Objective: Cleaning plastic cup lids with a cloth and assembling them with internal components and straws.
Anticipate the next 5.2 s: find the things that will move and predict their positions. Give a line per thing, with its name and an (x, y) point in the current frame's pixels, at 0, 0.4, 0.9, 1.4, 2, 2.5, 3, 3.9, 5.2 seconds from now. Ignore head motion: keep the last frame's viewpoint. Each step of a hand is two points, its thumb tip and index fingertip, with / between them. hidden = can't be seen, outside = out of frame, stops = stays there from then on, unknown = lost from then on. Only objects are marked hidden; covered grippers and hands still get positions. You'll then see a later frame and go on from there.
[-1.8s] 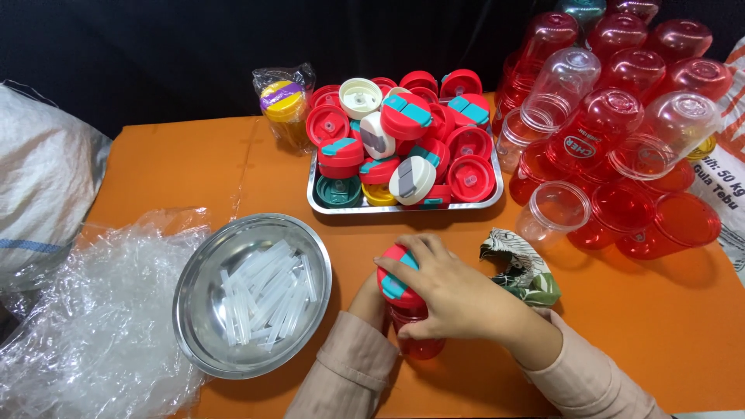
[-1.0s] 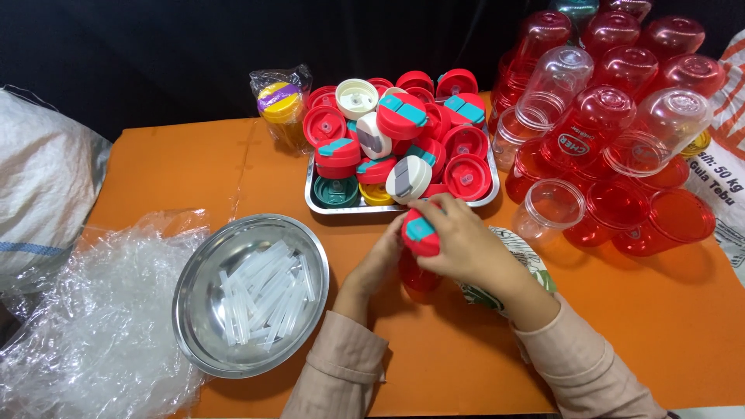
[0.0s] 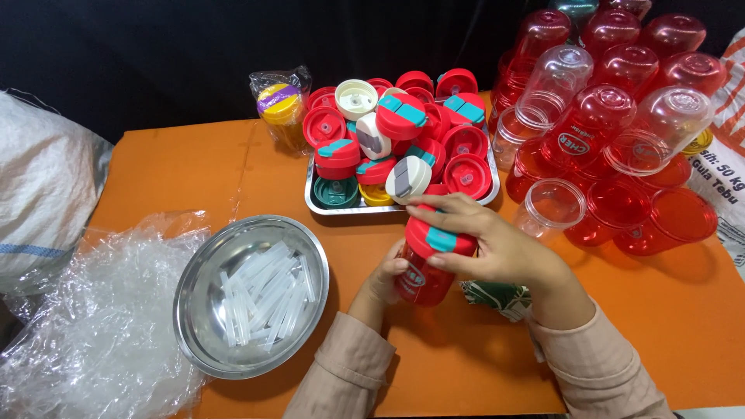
red lid with teal flap: (440, 236) (428, 224) (411, 216) (415, 226) (429, 232) (430, 242) (412, 244) (459, 282) (459, 282)
translucent red cup: (423, 277) (418, 253) (407, 246) (413, 258) (426, 279) (430, 279) (437, 288) (452, 308) (452, 308)
left hand: (413, 265)/(440, 238) (443, 256)/(426, 215) (435, 256)/(407, 210) (437, 266)/(410, 223) (430, 273)/(444, 247) (449, 285)/(437, 251) (442, 276)/(425, 228) (444, 378)/(442, 341) (290, 322)/(279, 317)
right hand: (428, 264)/(408, 213) (413, 253)/(408, 201) (454, 237)/(433, 216) (448, 210)/(417, 196) (440, 231)/(425, 192) (412, 261)/(404, 227) (395, 265)/(392, 229) (429, 285)/(429, 254) (331, 329)/(330, 296)

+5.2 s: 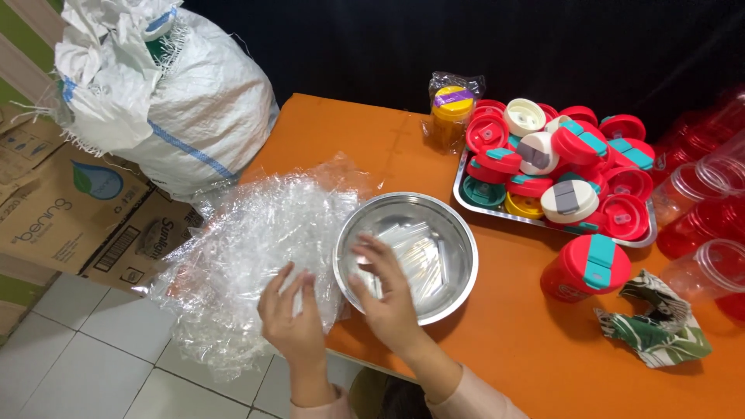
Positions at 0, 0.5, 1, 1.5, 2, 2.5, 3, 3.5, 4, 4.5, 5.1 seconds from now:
clear plastic bag: (329, 279) (419, 267) (417, 267) (418, 265) (415, 235) (437, 233) (447, 243) (440, 235) (489, 191) (470, 220) (417, 218)
left hand: (313, 278)/(304, 272) (369, 309)/(375, 301) (371, 271)/(387, 268) (373, 247)/(379, 248) (351, 212)/(365, 211) (363, 218)/(369, 206) (398, 231)/(414, 233) (394, 237)/(411, 230) (389, 238)/(392, 239) (416, 262)/(407, 226) (401, 253)/(395, 221)
right hand: (350, 276)/(350, 251) (482, 263)/(496, 222) (461, 273)/(458, 267) (465, 277)/(461, 262) (449, 293)/(446, 274) (469, 290)/(470, 290) (497, 234)/(501, 215) (489, 188)/(487, 197) (565, 180)/(557, 190) (544, 221)/(542, 223) (477, 232)/(479, 213)

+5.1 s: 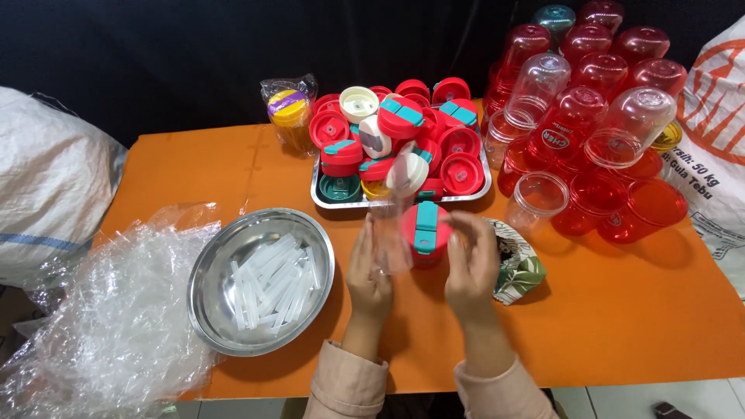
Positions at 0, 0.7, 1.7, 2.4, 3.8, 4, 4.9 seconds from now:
red lid with teal flap: (426, 227) (453, 242) (485, 255) (479, 261) (456, 269) (441, 270) (427, 262)
translucent red cup: (425, 256) (424, 244) (435, 244) (430, 247) (414, 245) (403, 245) (399, 228)
clear plastic bag: (392, 221) (385, 229) (405, 235) (406, 235) (401, 226) (401, 228) (396, 221)
left hand: (377, 260)/(369, 226) (370, 247)/(365, 229) (421, 266)/(383, 229) (410, 262)/(395, 230) (354, 248)/(390, 219) (380, 238)/(390, 224) (400, 245)/(396, 227)
right hand: (455, 236)/(456, 214) (447, 276)/(449, 212) (454, 281)/(493, 226) (448, 283)/(493, 232) (421, 299)/(475, 239) (411, 298)/(480, 240) (405, 289)/(457, 253)

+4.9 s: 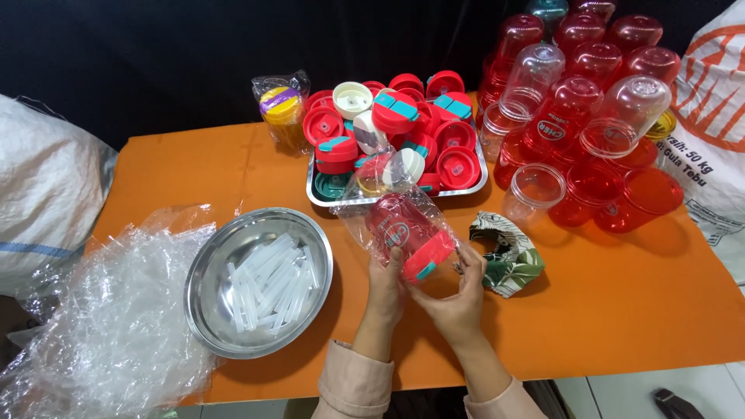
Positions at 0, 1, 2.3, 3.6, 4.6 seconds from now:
red lid with teal flap: (427, 258) (415, 250) (441, 255) (423, 266) (413, 244)
translucent red cup: (398, 225) (394, 217) (414, 221) (393, 234) (411, 267)
clear plastic bag: (395, 218) (396, 213) (421, 229) (407, 245) (415, 249)
left hand: (400, 242)/(395, 224) (382, 245)/(401, 228) (436, 273)/(439, 237) (337, 232)/(389, 217) (383, 236)/(422, 261)
right hand: (406, 286)/(457, 248) (438, 246)/(449, 245) (418, 274)/(466, 233) (387, 288)/(435, 231) (400, 274)/(424, 221)

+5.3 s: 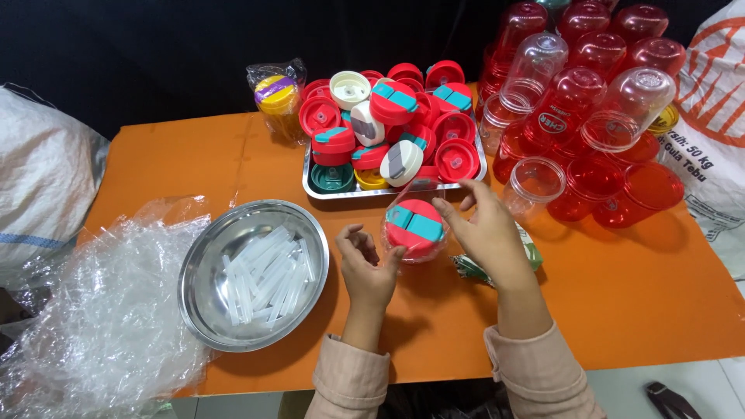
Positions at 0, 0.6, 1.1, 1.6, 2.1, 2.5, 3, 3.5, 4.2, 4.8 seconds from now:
red lid with teal flap: (413, 227) (413, 227) (413, 227) (413, 227) (413, 221) (403, 227) (407, 230) (402, 247) stops
translucent red cup: (412, 254) (412, 254) (412, 254) (412, 254) (413, 252) (406, 260) (407, 260) (402, 274) stops
clear plastic bag: (416, 227) (414, 227) (416, 223) (418, 208) (407, 220) (390, 226) (401, 232) (398, 232) (393, 241) (395, 241)
left hand: (400, 244)/(357, 229) (380, 224)/(376, 237) (369, 201)/(367, 205) (365, 191)/(359, 183) (334, 212)/(385, 199) (362, 241)/(352, 205) (398, 251)/(360, 208) (388, 252)/(341, 194) (376, 247)/(362, 199) (372, 250)/(367, 204)
right hand: (434, 203)/(460, 185) (450, 196)/(444, 198) (472, 161)/(465, 162) (475, 175)/(483, 160) (407, 274)/(419, 223) (406, 265)/(421, 202) (410, 260)/(411, 211) (412, 210)/(403, 201) (382, 236)/(372, 247) (408, 254)/(390, 251)

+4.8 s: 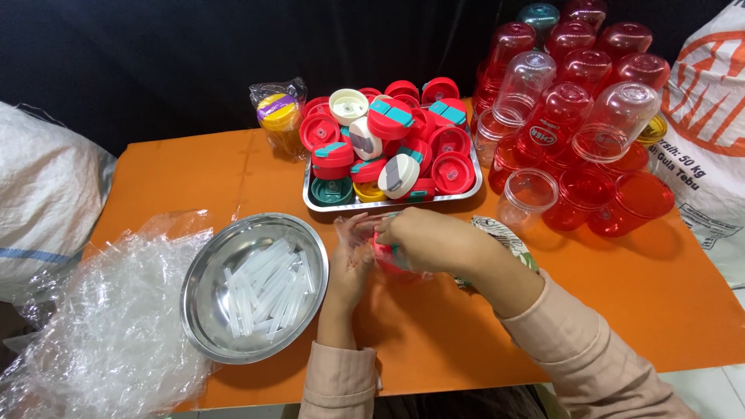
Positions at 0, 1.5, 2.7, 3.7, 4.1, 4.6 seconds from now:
clear plastic bag: (395, 248) (404, 236) (402, 258) (406, 256) (412, 242) (409, 234)
left hand: (372, 257)/(367, 212) (371, 250)/(367, 204) (365, 249)/(378, 246) (363, 240)/(368, 250) (365, 234)/(367, 239) (386, 214)/(379, 223)
right hand: (407, 261)/(391, 258) (484, 220)/(463, 176) (447, 248)/(430, 240) (459, 239)/(439, 240) (460, 223)/(440, 228) (431, 207)/(427, 218)

